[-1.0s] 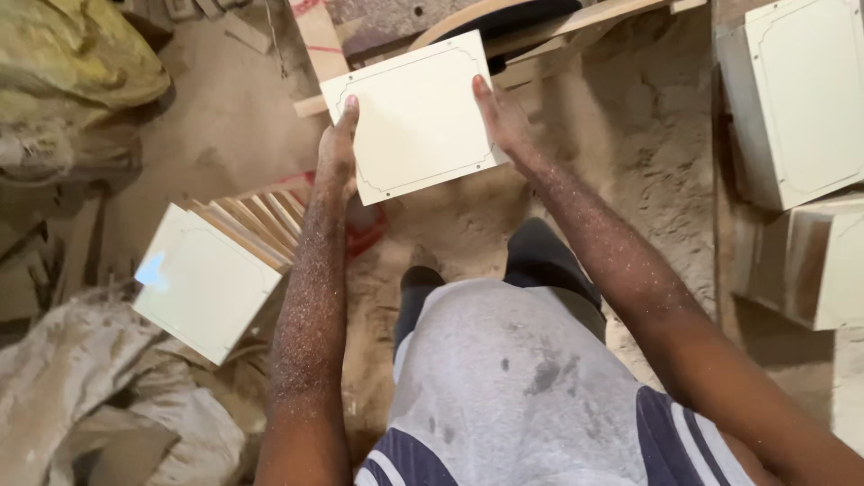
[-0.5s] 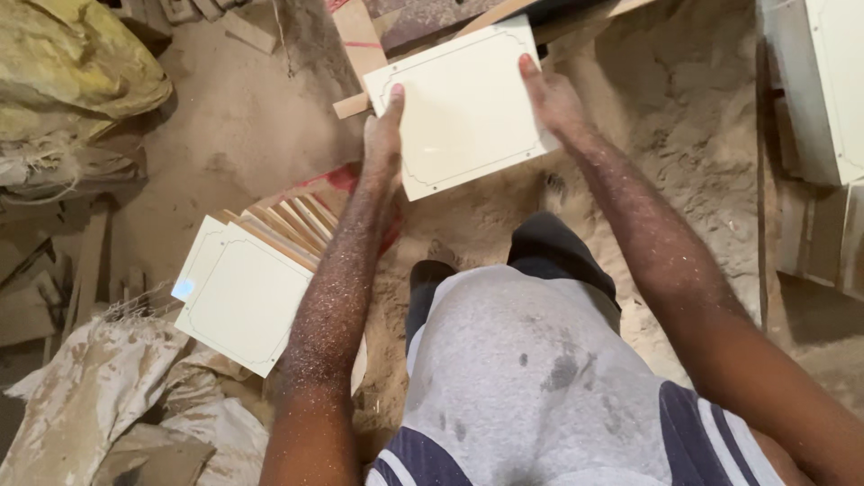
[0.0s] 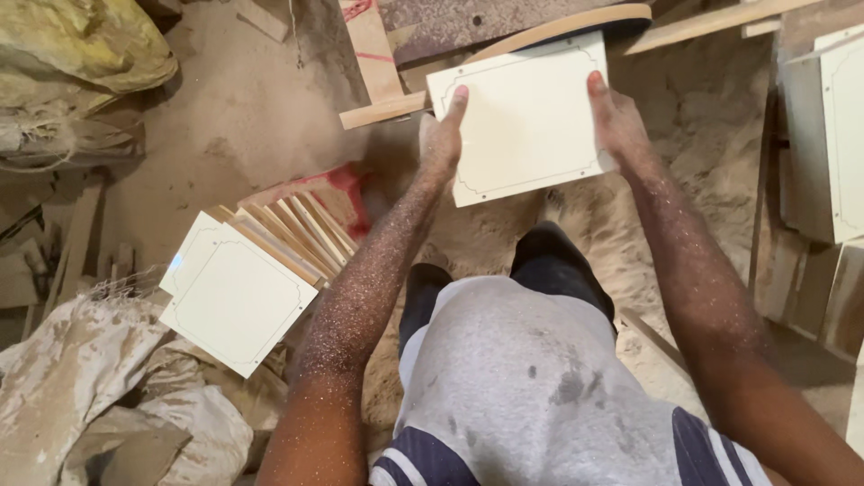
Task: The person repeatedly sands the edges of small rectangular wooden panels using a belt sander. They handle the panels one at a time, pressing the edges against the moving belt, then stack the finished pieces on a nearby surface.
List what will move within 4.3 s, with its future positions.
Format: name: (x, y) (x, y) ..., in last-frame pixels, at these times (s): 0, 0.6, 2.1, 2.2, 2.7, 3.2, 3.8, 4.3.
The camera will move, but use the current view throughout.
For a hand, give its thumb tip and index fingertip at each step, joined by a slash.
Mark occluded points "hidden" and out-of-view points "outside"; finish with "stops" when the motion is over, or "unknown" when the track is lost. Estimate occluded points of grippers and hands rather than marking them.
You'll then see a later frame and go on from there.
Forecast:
cream-faced rectangular wooden box panel: (524, 120) (605, 98) (460, 107) (465, 110) (512, 116) (575, 105) (551, 133) (451, 106)
left hand: (462, 92)/(454, 107) (547, 64)/(500, 97) (411, 63)/(419, 77) (415, 67)/(417, 81) (468, 69)/(470, 88) (533, 46)/(496, 81) (556, 166)/(532, 95) (388, 93)/(406, 103)
right hand: (597, 71)/(595, 87) (688, 54)/(673, 75) (511, 59)/(519, 82) (512, 60)/(517, 85) (564, 70)/(570, 85) (634, 54)/(626, 81) (571, 176)/(608, 110) (526, 71)/(524, 77)

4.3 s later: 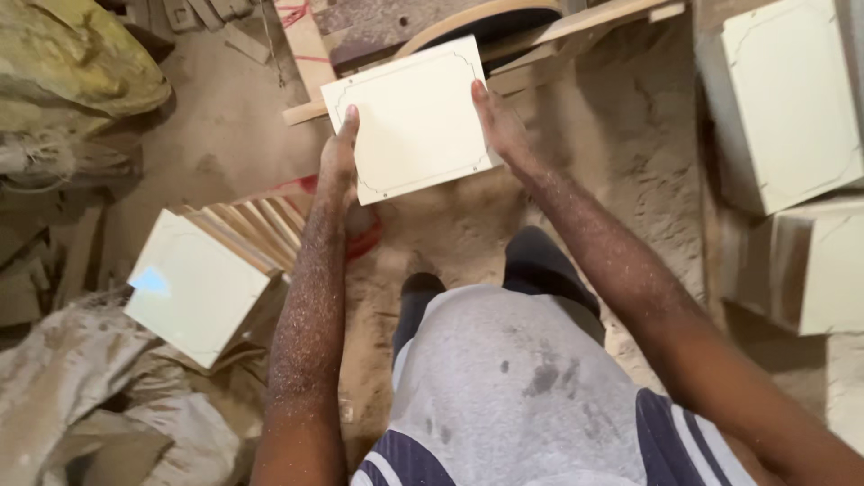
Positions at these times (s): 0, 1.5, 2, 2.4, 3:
cream-faced rectangular wooden box panel: (412, 120) (538, 94) (568, 143) (521, 218) (528, 211)
left hand: (350, 113)/(372, 120) (478, 66)/(462, 100) (520, 180)/(487, 124) (487, 242)/(500, 218) (484, 230)/(468, 182)
right hand: (475, 82)/(481, 86) (608, 47)/(608, 72) (662, 160)/(676, 102) (541, 257)/(575, 209) (568, 228)/(575, 206)

